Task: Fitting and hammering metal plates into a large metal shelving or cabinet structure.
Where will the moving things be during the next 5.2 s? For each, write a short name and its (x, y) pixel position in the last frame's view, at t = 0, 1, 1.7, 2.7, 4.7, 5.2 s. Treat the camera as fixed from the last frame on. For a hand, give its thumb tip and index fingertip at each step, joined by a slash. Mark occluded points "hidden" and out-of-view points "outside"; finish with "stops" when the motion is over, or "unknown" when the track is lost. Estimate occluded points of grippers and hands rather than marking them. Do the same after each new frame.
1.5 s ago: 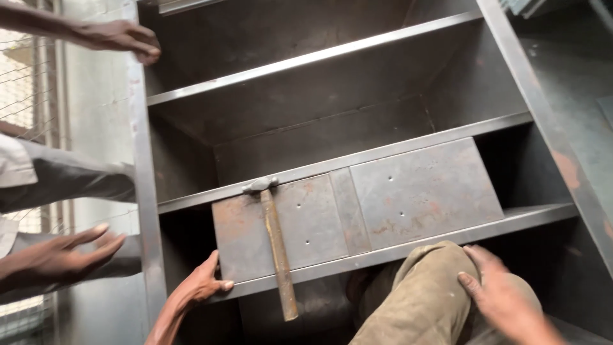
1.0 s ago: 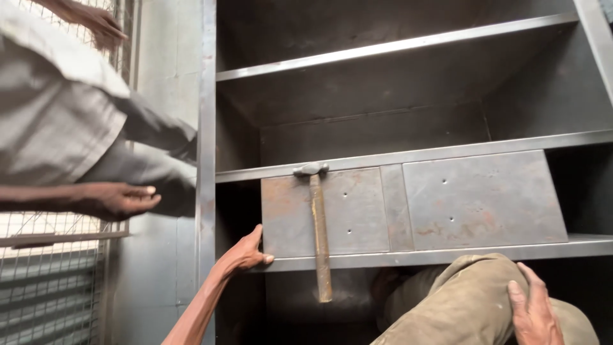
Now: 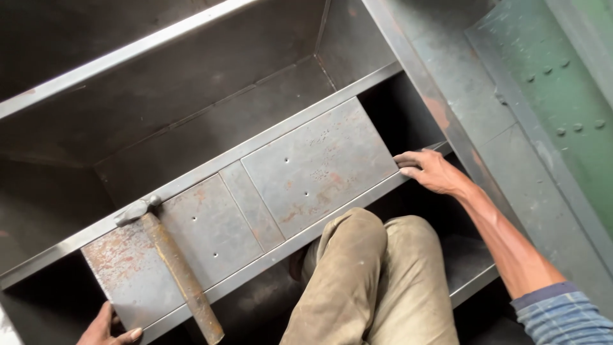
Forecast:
rusty rectangular steel door plate: (172, 251) (195, 244) (202, 235) (192, 238) hidden hidden
left hand: (143, 326)/(126, 293) (155, 319)/(142, 289) (158, 320)/(142, 290) (153, 324)/(139, 298) unknown
right hand: (404, 169)/(396, 158) (429, 237)/(445, 223) (440, 217)/(453, 207) (439, 205)/(450, 199) (418, 232)/(431, 215) (559, 121)/(512, 102)

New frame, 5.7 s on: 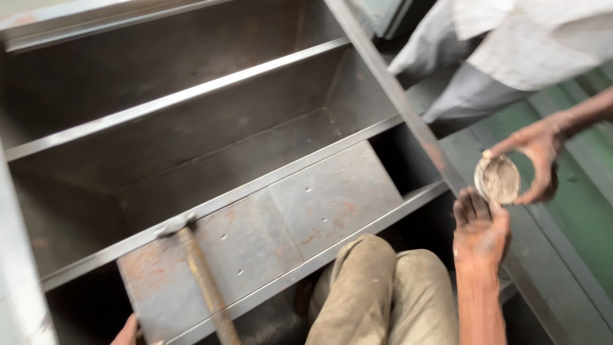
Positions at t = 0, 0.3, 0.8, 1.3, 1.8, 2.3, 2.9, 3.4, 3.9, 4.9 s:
rusty rectangular steel door plate: hidden (218, 263) (215, 272) (219, 271) (217, 267) (216, 252) (213, 258) (209, 257) stops
small round tin of beige paste: (498, 178) (330, 211) (224, 200) stops
thin marking stick: hidden hidden (239, 223) (226, 270) (213, 317) outside hidden hidden hidden hidden
right hand: (497, 201)/(480, 189) (363, 226)/(350, 224) (263, 215)/(261, 223) (237, 232)/(231, 222) (244, 221)/(250, 218) outside (197, 336)/(194, 332) (189, 329)/(188, 329) (184, 329)/(185, 325) (188, 332)/(189, 326)

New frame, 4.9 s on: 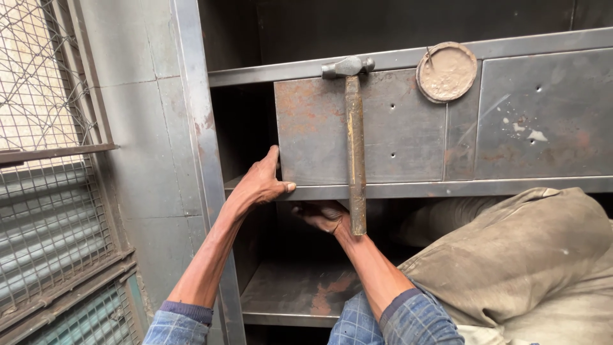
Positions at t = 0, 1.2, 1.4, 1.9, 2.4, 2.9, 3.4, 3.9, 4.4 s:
rusty rectangular steel door plate: (362, 128) (368, 127) (368, 124) (362, 117) (344, 119) (340, 125) (334, 128) (336, 127) (341, 121)
left hand: (292, 186)/(280, 157) (300, 184)/(284, 152) (299, 184)/(284, 153) (287, 177)/(277, 146) (280, 181)/(276, 155) (280, 186)/(276, 153) stops
right hand: (303, 193)/(301, 186) (483, 71)/(496, 68) (459, 66)/(462, 65) (293, 72)/(294, 72) (297, 53)/(296, 56) (291, 64)/(287, 63) (295, 70)/(292, 72) (299, 67)/(297, 68) (290, 51)/(293, 52)

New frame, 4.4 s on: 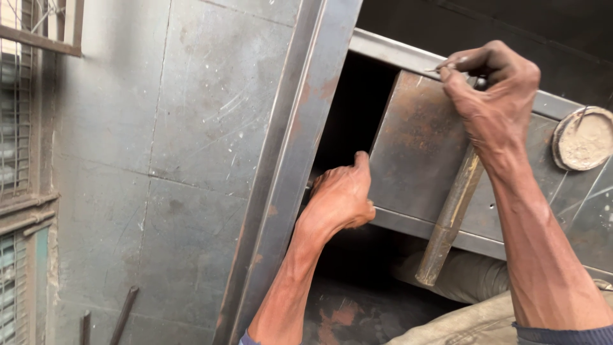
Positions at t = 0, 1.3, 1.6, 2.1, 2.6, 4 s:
ball-peen hammer with wooden handle: (466, 177) (466, 177) (466, 177) (466, 177) (466, 177) (489, 192)
rusty rectangular steel door plate: (464, 161) (454, 160) (466, 158) (462, 154) (455, 164) (423, 165)
thin marking stick: (432, 70) (440, 143) (373, 206) (368, 201) (493, 188) hidden
left hand: (355, 202)/(353, 163) (363, 194)/(353, 174) (372, 173)/(356, 172) (371, 171)/(354, 170) (368, 175)/(350, 171) (374, 131)/(349, 136)
right hand: (454, 69)/(458, 71) (460, 144)/(459, 146) (385, 212)/(387, 209) (373, 204)/(375, 197) (515, 195)/(516, 191) (468, 214)/(502, 178)

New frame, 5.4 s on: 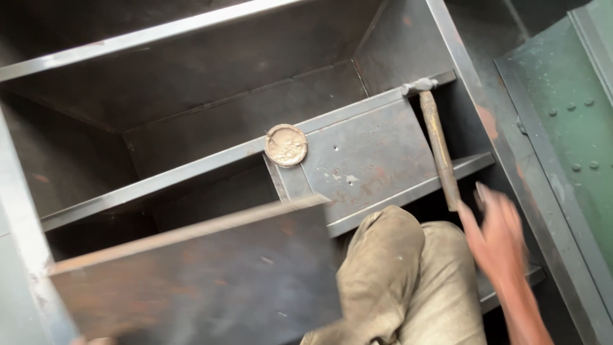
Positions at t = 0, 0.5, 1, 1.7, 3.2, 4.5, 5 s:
rusty rectangular steel door plate: hidden (302, 297) (303, 296) (308, 294) outside (306, 344) (296, 321)
thin marking stick: hidden hidden (314, 145) (314, 142) (270, 344) (275, 321) (344, 277)
right hand: (460, 208)/(478, 187) (387, 180)/(378, 174) (319, 140)/(320, 142) (315, 139)/(322, 143) (294, 336)/(289, 320) (301, 313)/(299, 298) (356, 278)/(363, 275)

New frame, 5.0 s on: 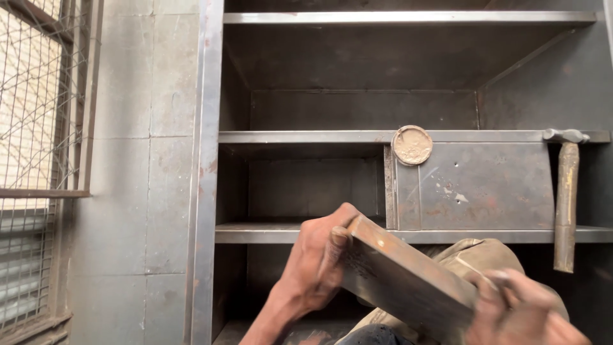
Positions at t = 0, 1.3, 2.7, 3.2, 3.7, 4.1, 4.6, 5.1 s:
rusty rectangular steel door plate: (417, 286) (396, 211) (235, 201) (142, 267) (173, 232) (173, 232) (173, 232) hidden
small round tin of beige paste: (412, 146) (412, 146) (412, 146) (412, 146) (412, 146) (412, 146) (416, 150) outside
thin marking stick: (473, 269) (466, 264) hidden hidden (589, 295) (437, 157) hidden hidden
left hand: (339, 230)/(358, 237) (454, 280)/(430, 264) (211, 248)/(213, 228) (163, 258)/(152, 256) (121, 173)/(116, 178) (345, 195)/(342, 195) (347, 193)/(343, 194) (311, 184)/(309, 181)
right hand: (490, 274)/(495, 275) (506, 283)/(508, 269) unknown

